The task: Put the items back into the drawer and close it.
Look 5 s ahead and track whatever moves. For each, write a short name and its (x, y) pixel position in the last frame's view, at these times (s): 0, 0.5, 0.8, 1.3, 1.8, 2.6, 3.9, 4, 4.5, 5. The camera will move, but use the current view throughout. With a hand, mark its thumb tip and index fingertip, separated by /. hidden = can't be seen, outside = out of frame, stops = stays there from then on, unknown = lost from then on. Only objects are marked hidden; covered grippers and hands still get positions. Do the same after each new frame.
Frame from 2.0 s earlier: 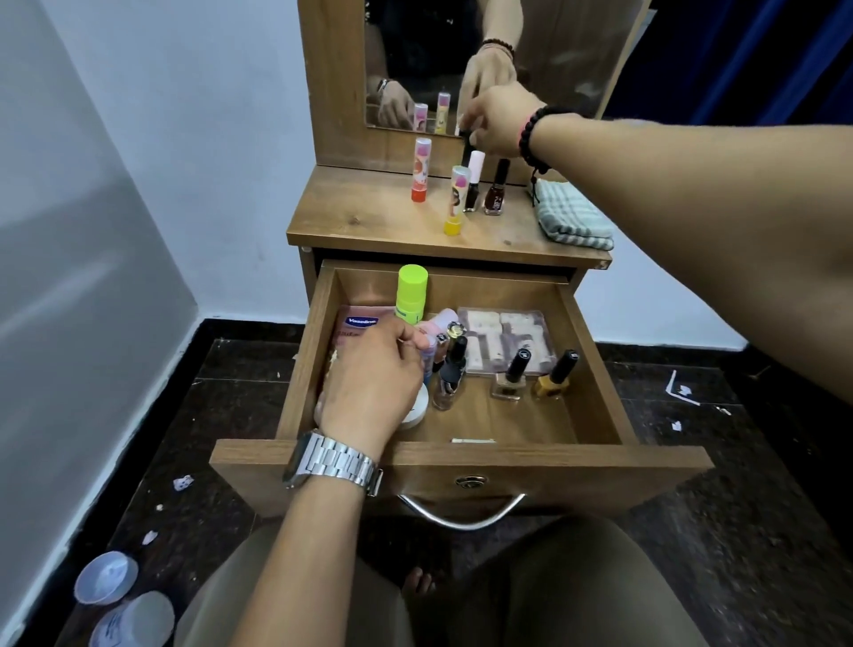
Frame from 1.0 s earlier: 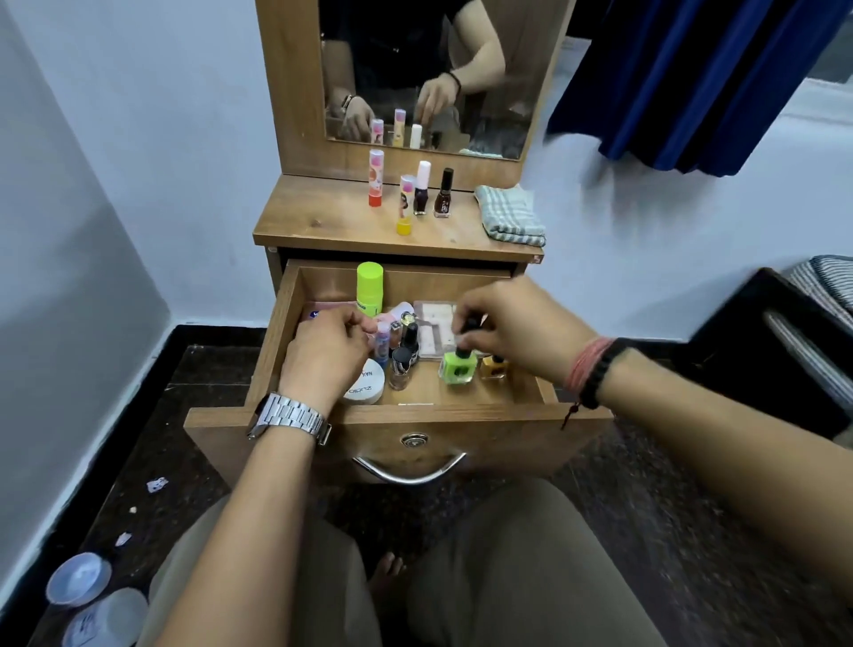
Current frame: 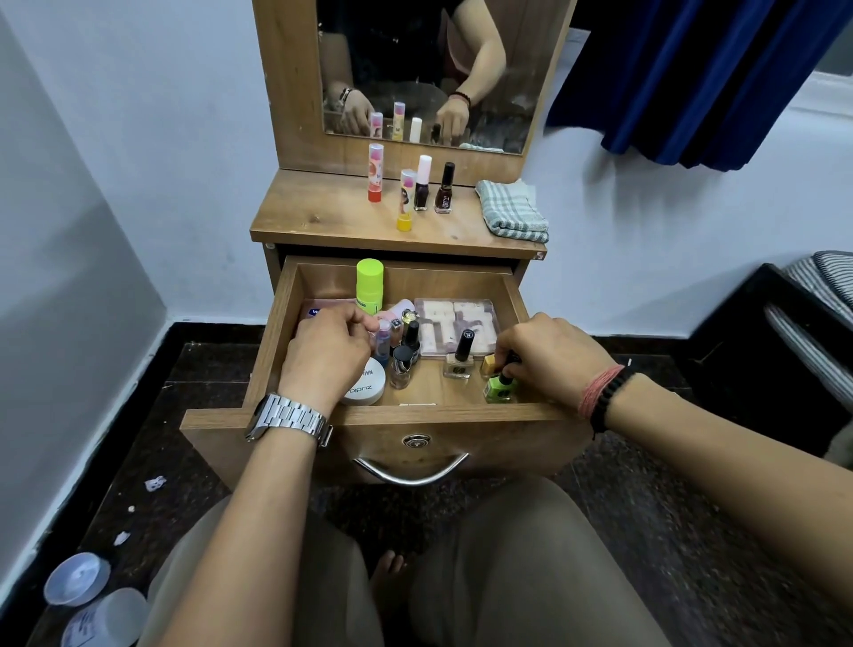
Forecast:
lip balm with yellow base: (405, 200) (405, 200) (405, 203) (443, 302) (433, 357) stops
dark red nail polish with black cap: (444, 191) (444, 191) (444, 191) (444, 191) (444, 191) (444, 191) (465, 384) (465, 384) (470, 384) (475, 385)
left hand: (357, 323)/(378, 329) (355, 324)/(377, 331) (354, 326)/(375, 331) (357, 326)/(376, 335) (357, 325)/(378, 332) (354, 327)/(376, 330) (357, 326)/(377, 334) (356, 326)/(378, 335) (358, 316)/(379, 317) (389, 152)/(398, 116)
right hand: (510, 366)/(503, 362) (444, 207)/(438, 188) (402, 187)/(393, 162) (461, 280)/(443, 273) (440, 345)/(420, 313) (458, 177)/(445, 149) (471, 358)/(463, 353) (469, 360)/(461, 353) (400, 327)/(396, 328) (450, 319)/(439, 303)

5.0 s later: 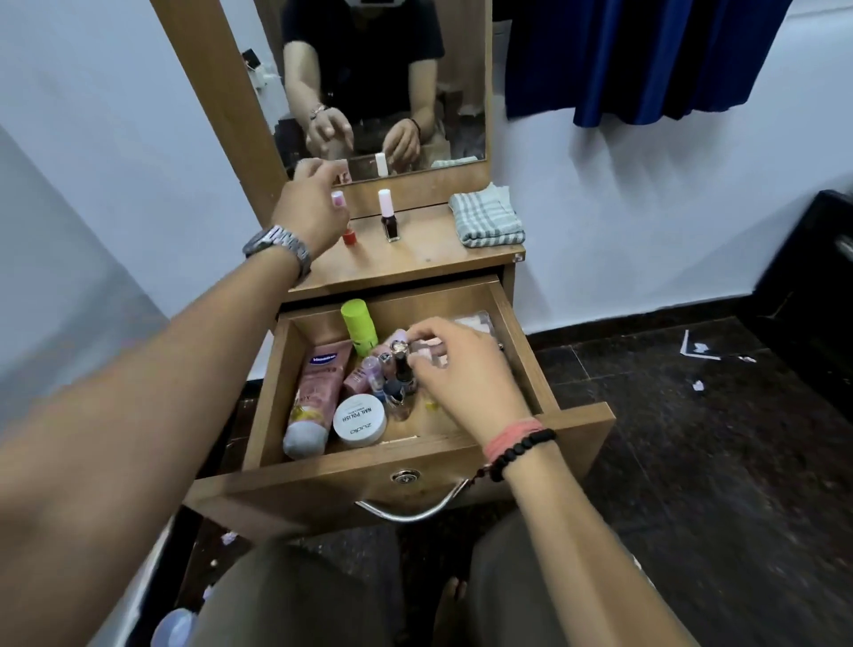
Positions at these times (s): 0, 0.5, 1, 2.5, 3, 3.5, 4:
pink lip balm with red base: (343, 217) (349, 230) (417, 401) (399, 411) stops
black nail polish with white cap: (388, 215) (388, 215) (388, 215) (386, 217) (416, 341) (428, 411) (429, 414)
left hand: (340, 199)/(343, 163) (352, 223)/(340, 213) (410, 399)/(418, 379) (376, 209)/(386, 189) (419, 341)/(420, 318) (429, 416)/(431, 399) (428, 420)/(435, 397)
right hand: (414, 349)/(403, 335) (484, 318)/(471, 302) (486, 323)/(475, 308) (481, 328)/(470, 314) (485, 324)/(474, 309) (482, 328)/(471, 312) (476, 329)/(463, 314)

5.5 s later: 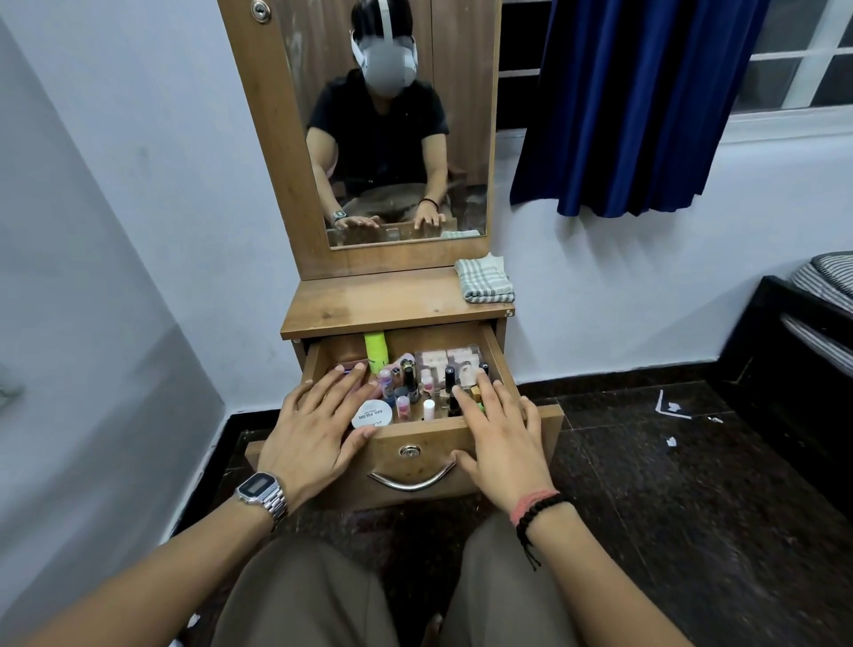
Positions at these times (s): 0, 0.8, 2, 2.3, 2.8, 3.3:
wooden drawer with metal handle: (409, 454) (406, 405) (403, 366) (402, 357) (402, 348) (402, 347)
left hand: (371, 419)/(368, 383) (379, 376)/(370, 332) (382, 339)/(369, 317) (381, 332)/(368, 317) (357, 332)/(366, 313) (350, 337)/(367, 319)
right hand: (451, 446)/(454, 381) (451, 403)/(453, 331) (461, 359)/(443, 306) (461, 361)/(444, 306) (465, 364)/(444, 306) (464, 370)/(444, 308)

